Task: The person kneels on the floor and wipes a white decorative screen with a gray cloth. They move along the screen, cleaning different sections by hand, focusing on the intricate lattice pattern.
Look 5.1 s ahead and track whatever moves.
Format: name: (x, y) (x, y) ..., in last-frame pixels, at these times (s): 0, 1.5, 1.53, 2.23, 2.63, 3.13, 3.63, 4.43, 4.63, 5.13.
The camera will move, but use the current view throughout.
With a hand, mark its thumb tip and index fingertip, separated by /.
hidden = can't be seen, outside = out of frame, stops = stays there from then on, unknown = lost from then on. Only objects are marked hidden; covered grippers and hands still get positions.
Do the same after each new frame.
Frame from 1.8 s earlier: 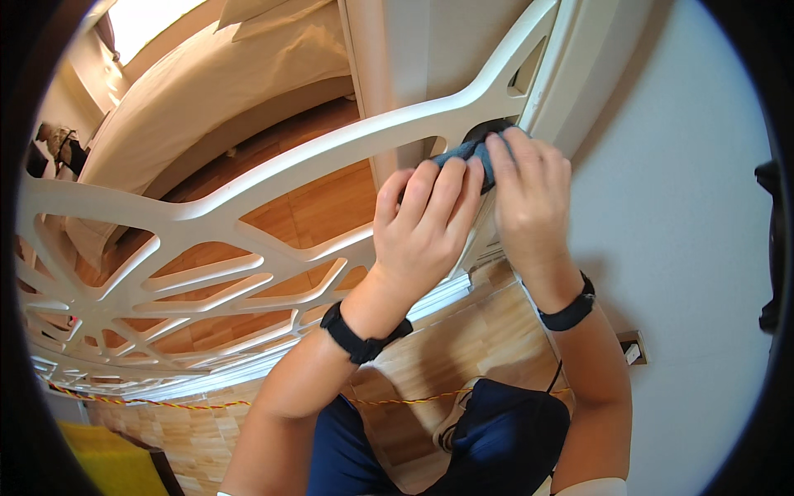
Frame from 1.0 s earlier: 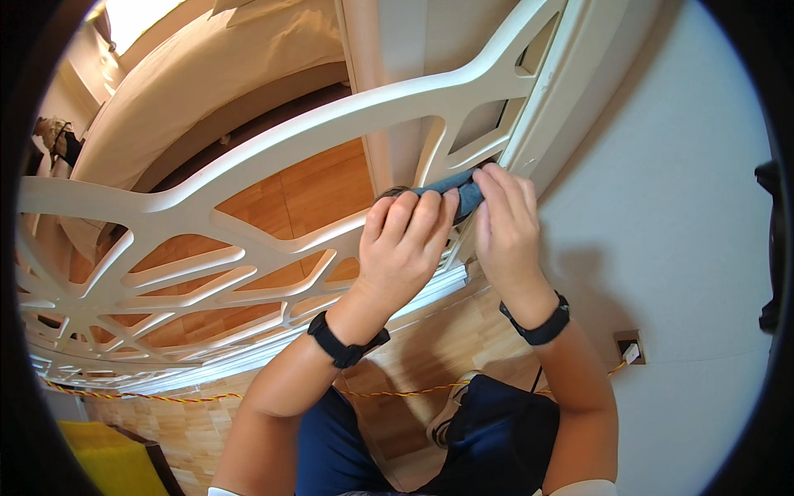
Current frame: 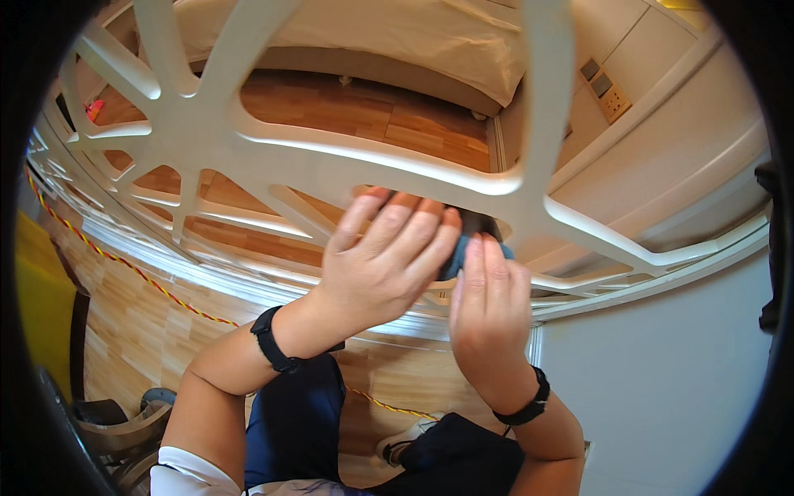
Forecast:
blue-gray cloth: (460, 243) (381, 237) (360, 228) (308, 205) (382, 245) (240, 204) (263, 207) (159, 192) (178, 189) (196, 186)
left hand: (441, 252)/(443, 214) (367, 256)/(373, 247) (355, 255)/(362, 246) (306, 230)/(321, 217) (372, 271)/(375, 260) (252, 228)/(254, 210) (271, 232)/(274, 215) (181, 204)/(180, 187) (196, 214)/(196, 192) (216, 208)/(209, 188)
right hand: (467, 275)/(477, 239) (403, 277)/(397, 244) (390, 275)/(383, 240) (345, 252)/(339, 215) (412, 278)/(390, 254) (267, 234)/(253, 201) (290, 240)/(276, 215) (184, 210)/(169, 188) (200, 214)/(188, 192) (215, 214)/(202, 188)

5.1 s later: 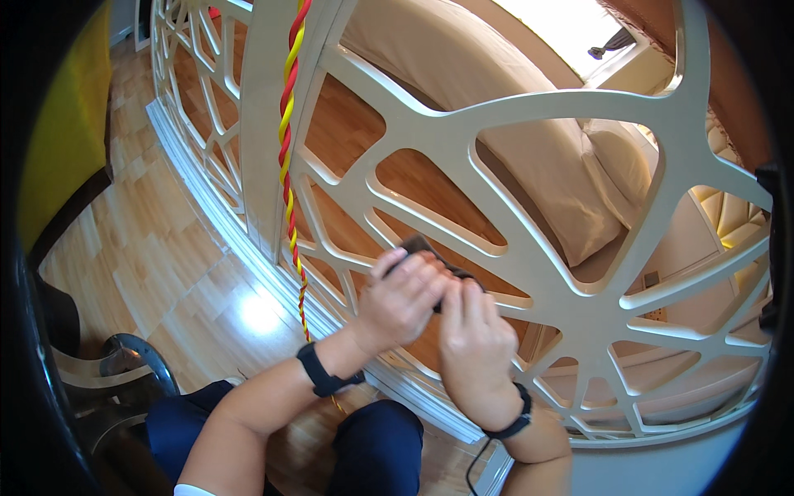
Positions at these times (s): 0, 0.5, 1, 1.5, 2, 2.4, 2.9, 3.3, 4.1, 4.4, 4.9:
blue-gray cloth: (434, 260) (435, 264) (458, 228) (450, 222) (437, 232) (443, 142) (511, 251) (515, 259) (598, 271) (604, 263) (571, 308)
left hand: (437, 292)/(447, 274) (432, 297)/(443, 281) (442, 255)/(465, 228) (452, 259)/(467, 229) (433, 253)/(450, 219) (450, 211)/(478, 186) (491, 266)/(525, 241) (519, 293)/(551, 269) (572, 281)/(587, 244) (562, 272)/(591, 234) (547, 337)/(578, 310)
right hand: (455, 309)/(461, 282) (453, 311)/(450, 282) (476, 273)/(475, 239) (472, 276)/(482, 241) (443, 281)/(453, 245) (474, 238)/(504, 189) (518, 293)/(542, 253) (537, 326)/(560, 287) (574, 304)/(598, 271) (586, 292)/(618, 260) (556, 355)/(578, 330)

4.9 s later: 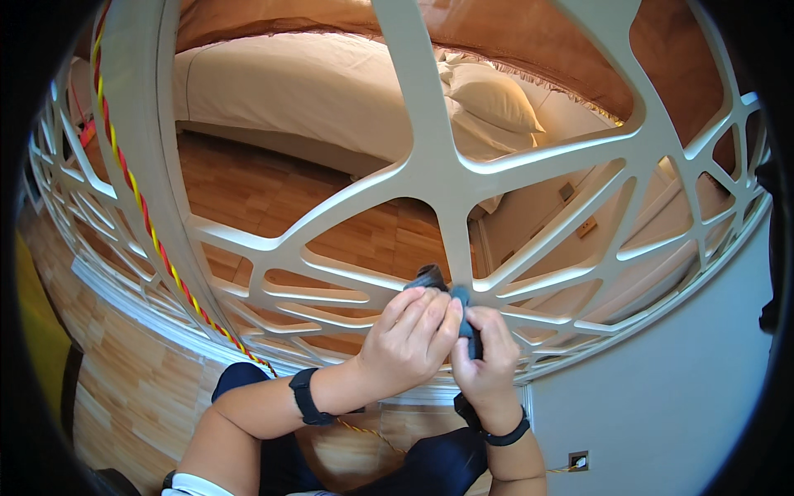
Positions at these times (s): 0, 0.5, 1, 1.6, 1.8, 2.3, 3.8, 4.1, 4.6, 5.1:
blue-gray cloth: (452, 300) (397, 188) (248, 252) (237, 230) (262, 275) (236, 272) (322, 330) (279, 325) (269, 328) (260, 330)
left hand: (442, 329)/(452, 304) (360, 227)/(380, 173) (238, 244)/(245, 219) (238, 260)/(243, 236) (254, 285)/(258, 262) (235, 295)/(237, 280) (315, 342)/(317, 324) (283, 339)/(284, 324) (271, 344)/(270, 331) (264, 341)/(258, 325)
right hand: (462, 334)/(464, 314) (415, 237)/(396, 199) (258, 256)/(253, 223) (266, 277)/(248, 249) (276, 299)/(259, 269) (246, 308)/(238, 286) (338, 349)/(323, 330) (307, 346)/(290, 329) (294, 349)/(279, 341) (275, 350)/(266, 340)

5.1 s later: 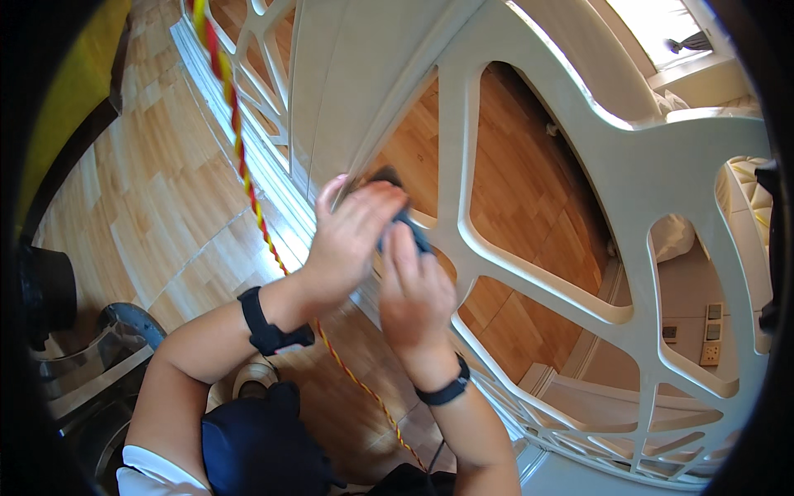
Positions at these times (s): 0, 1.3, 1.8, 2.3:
blue-gray cloth: (397, 211) (409, 261) (451, 246) (477, 344)
left hand: (387, 231)/(398, 200) (395, 284)/(412, 268) (449, 288)/(471, 278) (448, 360)/(479, 344)
right hand: (397, 258)/(399, 234) (412, 304)/(420, 278) (463, 298)/(480, 268) (480, 362)/(491, 345)

